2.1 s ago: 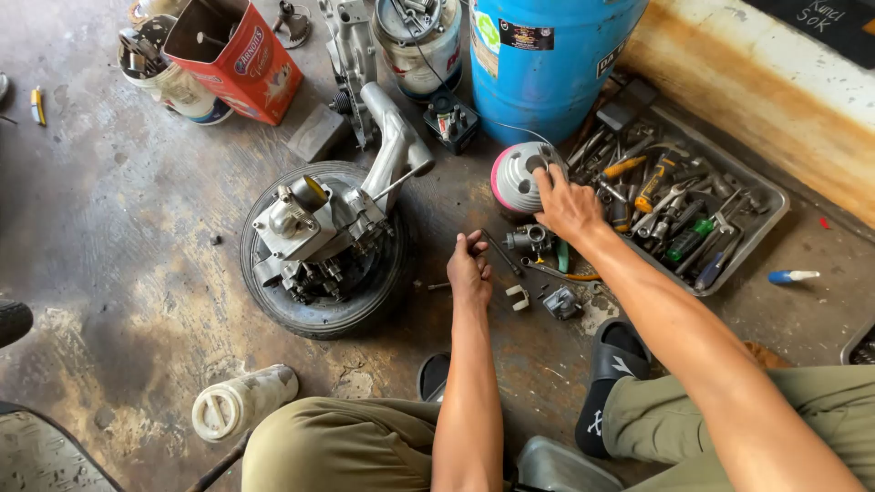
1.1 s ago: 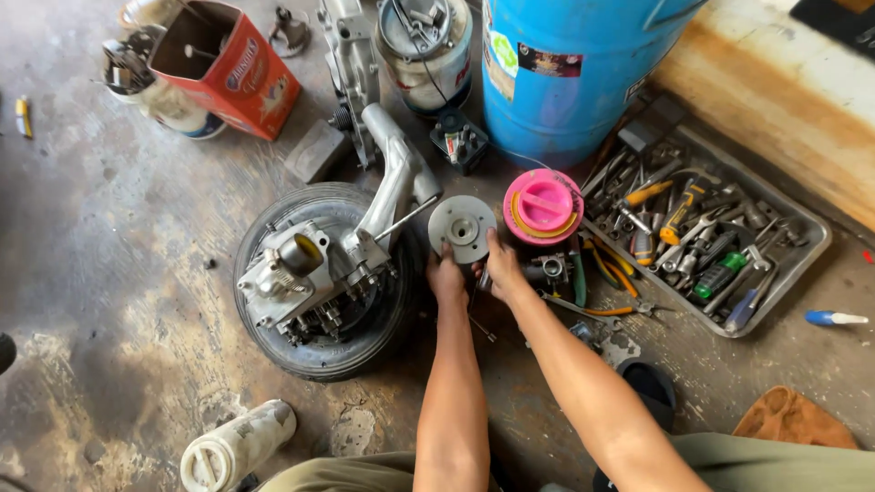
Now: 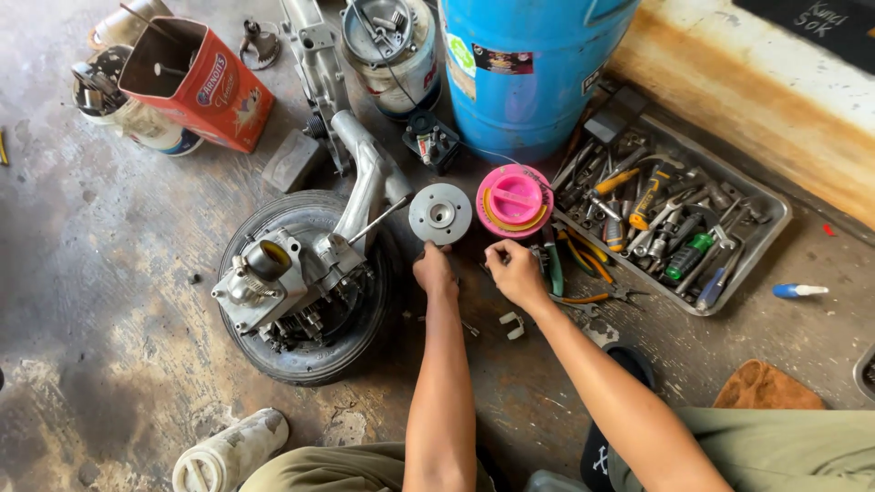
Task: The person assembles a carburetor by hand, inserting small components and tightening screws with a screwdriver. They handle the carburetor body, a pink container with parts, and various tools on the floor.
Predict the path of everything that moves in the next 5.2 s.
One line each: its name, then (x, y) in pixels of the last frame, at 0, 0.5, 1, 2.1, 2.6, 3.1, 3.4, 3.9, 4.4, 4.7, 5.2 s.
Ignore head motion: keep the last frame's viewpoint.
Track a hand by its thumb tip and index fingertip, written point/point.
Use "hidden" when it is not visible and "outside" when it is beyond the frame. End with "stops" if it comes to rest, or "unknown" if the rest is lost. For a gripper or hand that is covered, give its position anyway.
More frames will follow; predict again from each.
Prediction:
small brass jet tube: hidden (502, 245) (501, 246) (506, 258) (506, 256) (519, 238) (554, 203) (568, 211) (532, 190) (521, 191) (523, 192)
left hand: (429, 243)/(437, 250) (463, 213)/(496, 203) (461, 216)/(504, 206) (463, 235)/(507, 220) (459, 243)/(496, 233) (446, 254)/(460, 248) (473, 242)/(478, 238) (492, 224)/(486, 219) (480, 231)/(479, 225) stops
right hand: (492, 251)/(489, 252) (510, 253)/(517, 230) (506, 252)/(506, 244) (508, 263)/(506, 253) (504, 263)/(506, 256) (515, 244)/(514, 237) (552, 207)/(555, 201) (567, 218)/(568, 212) (533, 194)/(533, 189) (527, 195)/(526, 190) (525, 199)/(523, 192)

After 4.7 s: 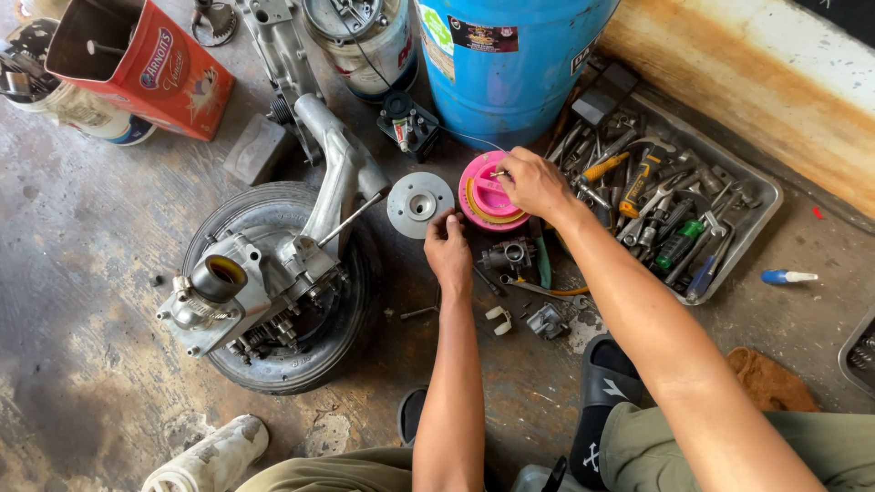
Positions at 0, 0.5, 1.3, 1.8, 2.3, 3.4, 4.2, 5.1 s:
white plastic carburetor float: (499, 320) (499, 320) (499, 320) (499, 320) (499, 320) (501, 328) (492, 211) (501, 179)
small steel wrench: hidden hidden hidden (567, 178) (532, 283) hidden hidden (528, 296)
left hand: (452, 219)/(454, 211) (449, 219)/(449, 213) (449, 223)/(450, 217) (443, 221)/(445, 215) (445, 225)/(456, 229) (496, 335)/(490, 309) (499, 222)/(475, 180) (493, 194)/(491, 146)
right hand: (503, 179)/(502, 172) (501, 183)/(499, 175) (504, 181)/(501, 174) (556, 187)/(556, 149) (564, 276)/(566, 253) (509, 304)/(515, 305) (501, 297)/(507, 287) (512, 213)/(518, 204)

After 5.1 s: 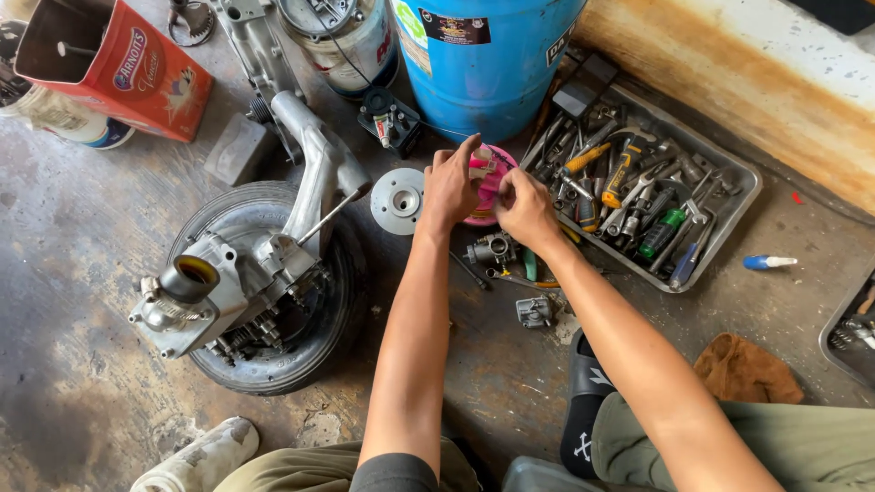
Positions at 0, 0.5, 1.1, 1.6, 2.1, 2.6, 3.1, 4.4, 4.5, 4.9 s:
silver carburetor body: (491, 250) (491, 250) (491, 250) (488, 251) (494, 247) (571, 342) (540, 353) (534, 324) stops
left hand: (478, 184)/(474, 136) (475, 184)/(488, 145) (474, 187)/(495, 146) (455, 204)/(484, 139) (437, 257)/(465, 197) (529, 355)/(540, 255) (534, 362)/(504, 326) (543, 342)/(491, 310) stops
right hand: (497, 201)/(501, 192) (515, 182)/(518, 175) (523, 197)/(521, 181) (512, 258)/(502, 226) (523, 257)/(501, 220) (576, 348)/(555, 265) (580, 413)/(628, 326) (590, 374)/(609, 334) (589, 373)/(611, 330) (592, 368)/(603, 338)

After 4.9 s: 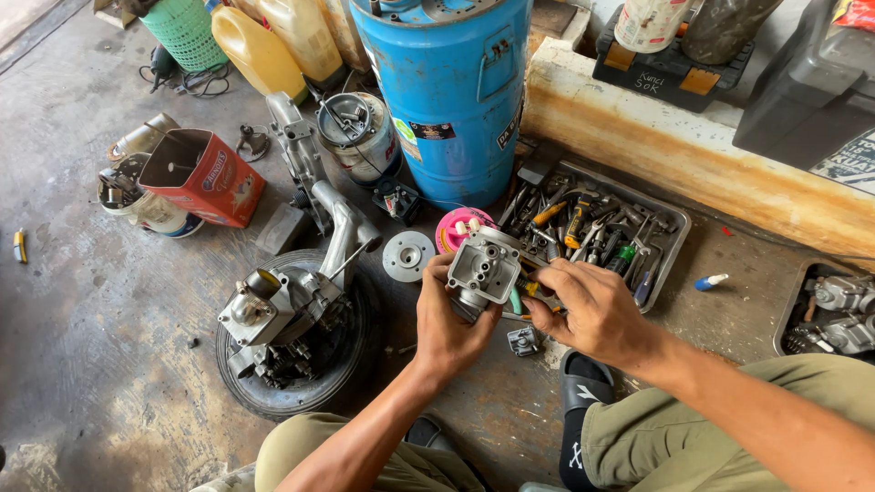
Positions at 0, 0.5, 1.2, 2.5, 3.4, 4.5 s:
silver carburetor body: (484, 269) (487, 269) (490, 266) (494, 276) (446, 266) (475, 281)
left hand: (500, 299)/(461, 273) (512, 300)/(467, 279) (475, 285)/(466, 257) (505, 308)/(477, 237) (421, 239)/(449, 253) (438, 254)/(495, 270)
right hand: (527, 300)/(535, 283) (545, 287)/(542, 316) (547, 285)/(533, 268) (550, 281)/(539, 284) (507, 344)/(502, 344) (518, 303)/(517, 290)

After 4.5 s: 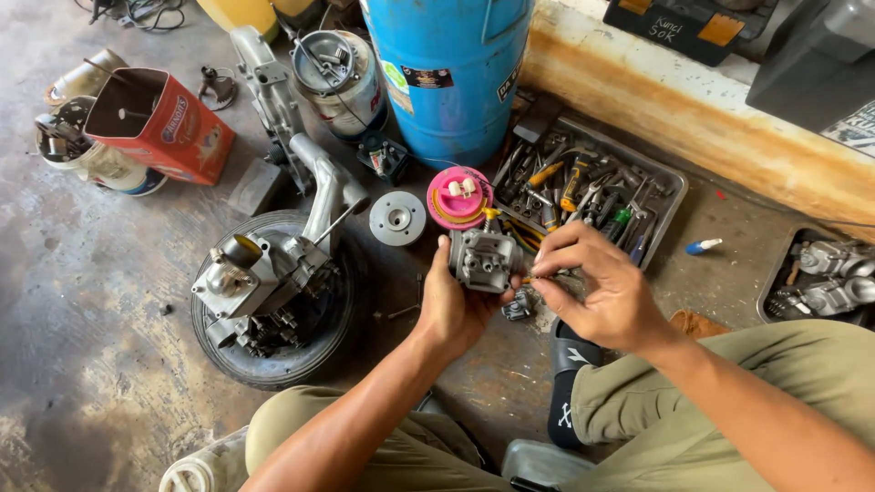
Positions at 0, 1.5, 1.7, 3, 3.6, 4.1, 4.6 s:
silver carburetor body: (484, 260) (504, 275) (505, 276) (535, 264) (532, 262) (551, 260) (559, 278)
left hand: (440, 228)/(499, 244) (467, 246)/(524, 263) (468, 247)/(525, 262) (504, 294)/(470, 278) (497, 281)/(496, 250) (522, 289)/(508, 251) (552, 328)/(562, 269)
right hand: (535, 285)/(535, 272) (525, 281)/(523, 277) (526, 283)/(522, 278) (590, 259)/(593, 239) (585, 272)/(563, 233) (566, 307)/(568, 220) (583, 295)/(550, 231)

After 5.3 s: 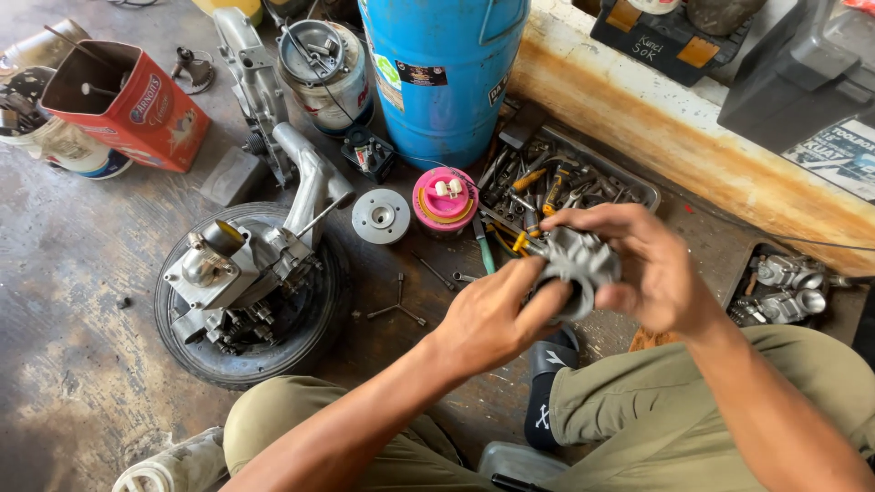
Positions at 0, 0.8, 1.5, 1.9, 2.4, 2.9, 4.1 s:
silver carburetor body: (571, 271) (573, 243) (475, 221) (416, 221) (411, 224) (413, 227) (426, 231)
white plastic carburetor float: (447, 187) (447, 187) (447, 187) (447, 187) (448, 201) (452, 216) (452, 216)
left hand: (564, 307)/(561, 286) (584, 301)/(569, 247) (472, 274)/(475, 220) (419, 271)/(416, 219) (420, 268)/(410, 225) (420, 270)/(413, 226) (428, 270)/(424, 229)
right hand: (597, 304)/(577, 221) (624, 219)/(587, 184) (547, 204)/(542, 201) (494, 205)/(491, 199) (448, 215)/(449, 197) (456, 221)/(453, 199) (455, 192)/(454, 187)

